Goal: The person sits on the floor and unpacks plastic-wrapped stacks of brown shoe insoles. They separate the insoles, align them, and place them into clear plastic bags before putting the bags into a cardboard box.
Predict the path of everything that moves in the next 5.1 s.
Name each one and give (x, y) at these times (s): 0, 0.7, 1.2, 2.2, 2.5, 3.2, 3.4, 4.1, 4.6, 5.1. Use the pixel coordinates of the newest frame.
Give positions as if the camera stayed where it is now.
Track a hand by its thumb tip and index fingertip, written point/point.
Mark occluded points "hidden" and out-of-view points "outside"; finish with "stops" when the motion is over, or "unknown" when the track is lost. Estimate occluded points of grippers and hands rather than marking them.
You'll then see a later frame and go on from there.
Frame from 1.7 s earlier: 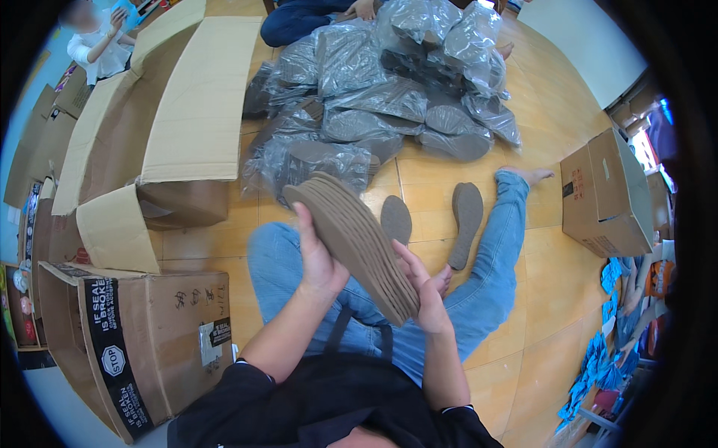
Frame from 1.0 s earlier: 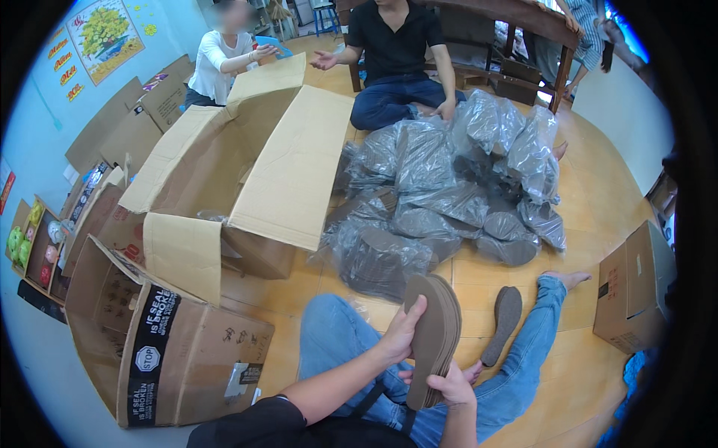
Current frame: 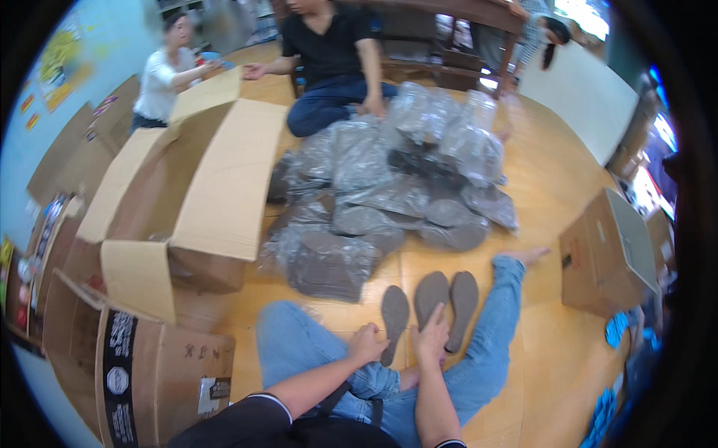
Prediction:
single brown textured insole: (394, 319) (389, 315) (372, 307) (369, 303) (373, 304) (376, 287) (381, 289) (387, 321) (390, 315) (463, 305)
left hand: (389, 343)/(375, 332) (361, 320)/(362, 318) (357, 308)/(361, 306) (350, 298)/(350, 295) (355, 300)/(357, 298) (356, 302)/(355, 281) (356, 304)/(353, 283) (391, 342)/(370, 277) (348, 303)/(345, 279) (410, 344)/(414, 331)
right hand: (416, 328)/(444, 305) (373, 345)/(396, 322) (371, 347)/(395, 317) (391, 336)/(397, 329) (392, 339)/(398, 331) (394, 339)/(400, 331) (396, 339)/(400, 331) (385, 374)/(387, 343) (424, 353)/(434, 335) (461, 312)/(480, 306)

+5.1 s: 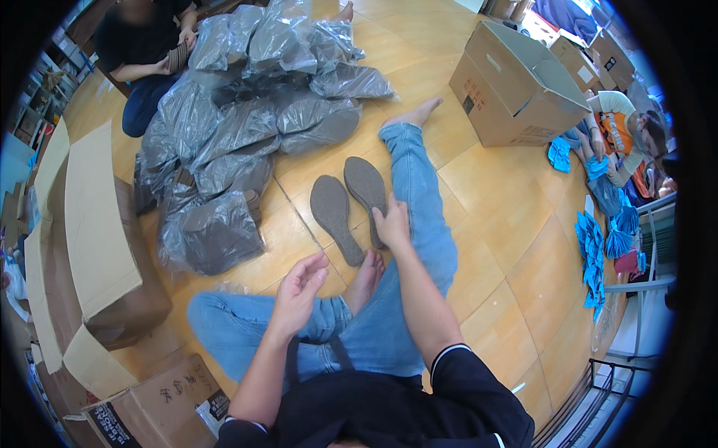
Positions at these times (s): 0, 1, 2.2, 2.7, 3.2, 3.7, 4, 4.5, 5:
stack of brown insoles: (334, 216) (322, 216) (314, 252) (313, 255) (297, 253) (271, 281) (298, 262) (382, 240) (366, 250)
small stack of brown insoles: (370, 204) (350, 207) hidden hidden hidden hidden hidden hidden hidden
left hand: (321, 272)/(321, 254) (330, 223)/(325, 226) (321, 280)/(293, 233) (324, 280)/(297, 232) (287, 281)/(292, 238) (231, 320)/(266, 274) (292, 323)/(282, 259) (248, 275)/(233, 259) (233, 267)/(233, 262)
right hand: (370, 205)/(388, 188) (348, 210)/(363, 208) (342, 217)/(348, 208) (344, 218)/(342, 218) (391, 214)/(371, 199) (346, 247)/(338, 222) (302, 331)/(309, 252) (418, 226)/(374, 206) (405, 232)/(358, 217)

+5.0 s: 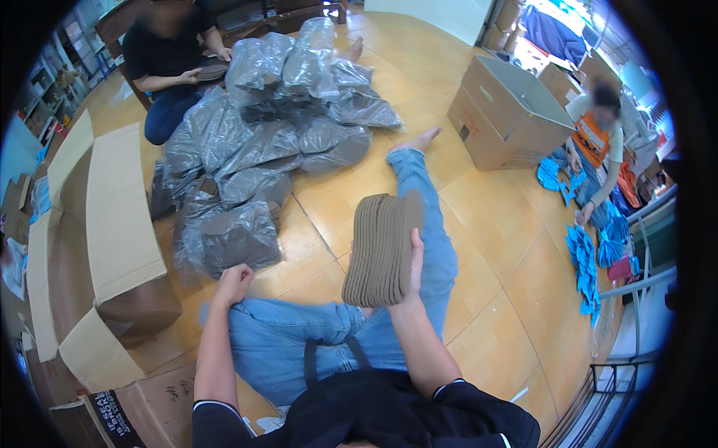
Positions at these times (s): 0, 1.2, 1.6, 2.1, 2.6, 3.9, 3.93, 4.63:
stack of brown insoles: (383, 250) (369, 249) (366, 249) (364, 257) (334, 289) (353, 280) (353, 276) (355, 268)
clear plastic bag: (249, 282) (304, 246) (300, 247) (296, 240) (276, 223) (315, 210) (314, 205) (328, 188)
left hand: (250, 273)/(249, 269) (300, 264)/(289, 252) (294, 270)/(285, 252) (286, 267)/(284, 239) (279, 272)/(289, 233) (320, 287)/(317, 263) (321, 279)/(318, 257) (320, 254)/(320, 246)
right hand: (417, 232)/(376, 221) (385, 239)/(358, 242) (378, 240)/(352, 246) (385, 277)/(356, 267) (345, 316)/(346, 260) (371, 272)/(338, 278) (371, 270)/(338, 277) (368, 265)/(345, 271)

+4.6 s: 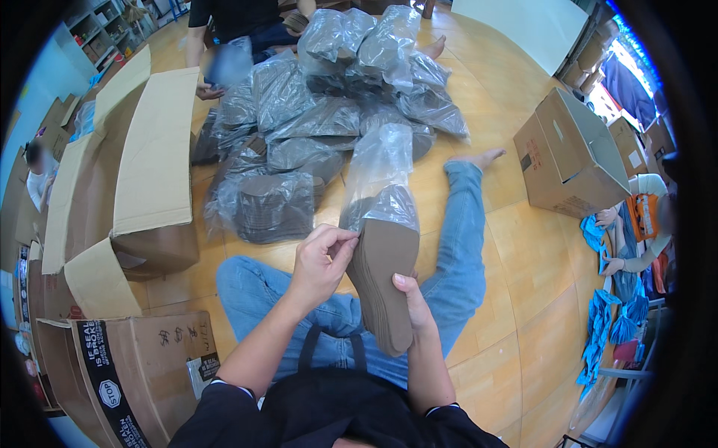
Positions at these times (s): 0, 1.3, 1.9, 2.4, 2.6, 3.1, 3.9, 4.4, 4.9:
stack of brown insoles: (384, 269) (373, 225) (274, 209) (219, 91) (119, 67) (57, 117) (165, 250) (164, 243) (163, 242)
clear plastic bag: (380, 181) (371, 219) (258, 187) (214, 76) (113, 66) (62, 112) (166, 249) (165, 241) (165, 241)
left hand: (353, 246)/(355, 238) (348, 280)/(304, 233) (251, 243)/(259, 206) (185, 102)/(178, 93) (92, 73)/(109, 57) (29, 147)/(35, 121) (127, 225)/(125, 237) (157, 219)/(148, 223) (153, 221)/(153, 223)
right hand: (398, 271)/(373, 268) (372, 254)/(377, 232) (268, 235)/(269, 184) (255, 172)/(261, 137) (267, 193)/(275, 171) (345, 253)/(350, 244) (358, 243)/(369, 241) (360, 247)/(371, 248) (361, 250)/(371, 250)

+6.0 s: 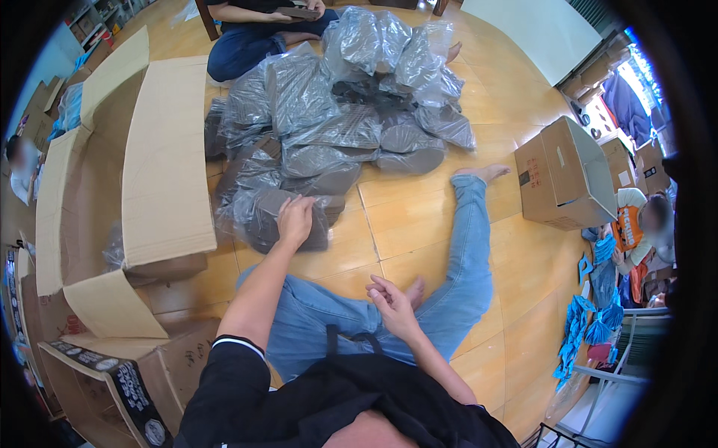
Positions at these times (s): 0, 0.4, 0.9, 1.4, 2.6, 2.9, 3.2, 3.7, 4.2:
thick stack of brown insoles: (286, 221) (331, 242) (339, 251) (337, 247) (336, 255) (334, 250) (345, 259) (383, 263) (382, 293)
clear plastic bag: (280, 218) (330, 239) (338, 247) (335, 244) (337, 251) (334, 248) (346, 254) (376, 253) (318, 233)
left hand: (313, 205)/(312, 197) (360, 266)/(364, 256) (375, 293)/(370, 277) (370, 295)/(362, 292) (321, 251)/(334, 251) (321, 251)/(335, 250) (331, 267)/(342, 258) (343, 268)/(320, 227) (255, 202)/(266, 201)
right hand: (372, 292)/(371, 278) (372, 267)/(370, 258) (378, 290)/(375, 279) (372, 293)/(367, 275) (338, 263)/(343, 240) (333, 255)/(337, 243) (346, 273)/(362, 236) (401, 277)/(377, 262) (416, 298)/(391, 290)

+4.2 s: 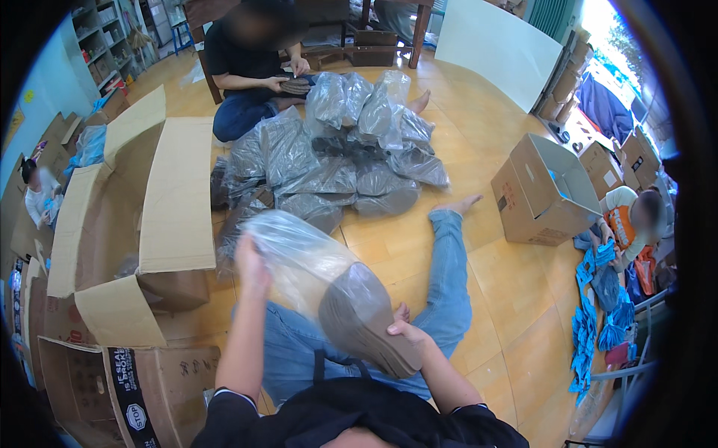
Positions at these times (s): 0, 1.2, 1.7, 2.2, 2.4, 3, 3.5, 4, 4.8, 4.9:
thick stack of brown insoles: (366, 319) (404, 276) (330, 267) (290, 266) (289, 266) (338, 267) (349, 279) (340, 278) stops
clear plastic bag: (305, 267) (296, 299) stops
few brown insoles: hidden hidden hidden hidden hidden hidden hidden (359, 282) (387, 276) (387, 276)
left hand: (250, 236)/(259, 235) (262, 305)/(253, 288) (298, 265)/(333, 246) (259, 259)/(297, 237) (269, 243)/(309, 222) (329, 271)/(316, 245) (350, 295)/(318, 266) stops
right hand: (396, 319)/(375, 316) (443, 287)/(403, 259) (325, 295)/(368, 237) (461, 266)/(432, 258) (471, 284)/(446, 275) (400, 281)/(398, 271) (357, 283)/(376, 262) (356, 281)/(372, 259) (342, 287)/(355, 269) (342, 287)/(355, 268)

